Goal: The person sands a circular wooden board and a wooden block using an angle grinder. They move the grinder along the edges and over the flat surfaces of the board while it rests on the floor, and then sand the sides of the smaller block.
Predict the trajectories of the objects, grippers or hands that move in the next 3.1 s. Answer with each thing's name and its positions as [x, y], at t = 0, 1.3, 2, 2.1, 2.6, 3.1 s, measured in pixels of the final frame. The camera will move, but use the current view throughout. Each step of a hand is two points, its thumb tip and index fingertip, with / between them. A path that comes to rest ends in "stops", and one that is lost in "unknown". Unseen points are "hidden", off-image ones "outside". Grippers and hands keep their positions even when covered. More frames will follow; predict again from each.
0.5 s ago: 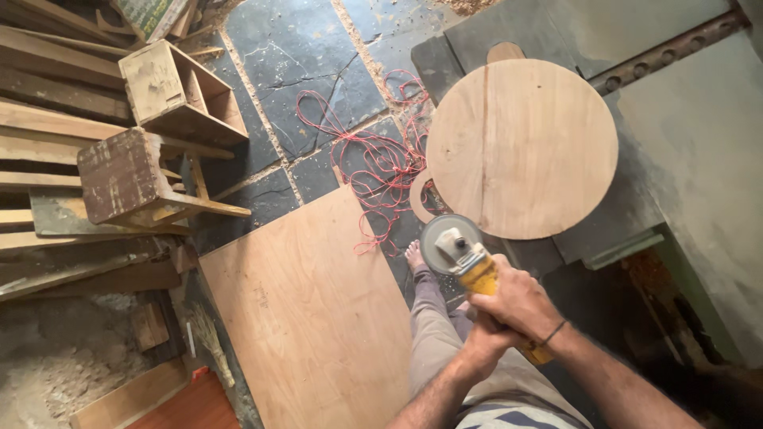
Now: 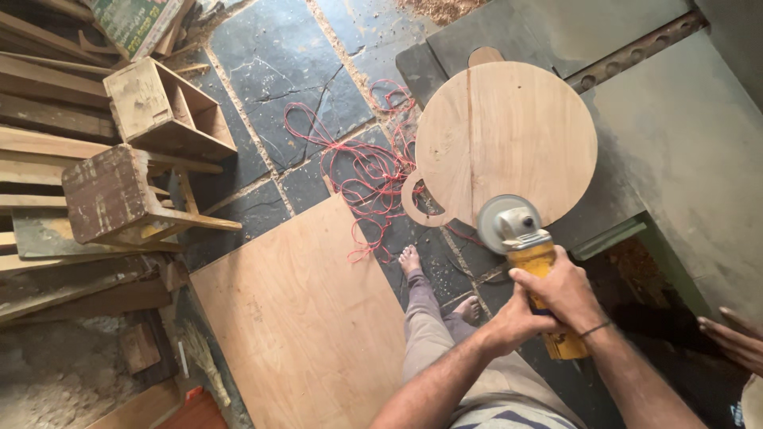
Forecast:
yellow angle grinder: [532, 260] [435, 240] [508, 279] [493, 281] [485, 203] [491, 126]
left hand: [558, 327]/[541, 276] [479, 298]/[478, 272] [535, 345]/[525, 297] [529, 347]/[518, 305] [519, 256]/[506, 227] [518, 170]/[513, 156]
right hand: [513, 271]/[542, 254] [433, 260]/[450, 227] [489, 291]/[518, 268] [478, 297]/[505, 272] [471, 216]/[497, 199] [478, 137]/[505, 128]

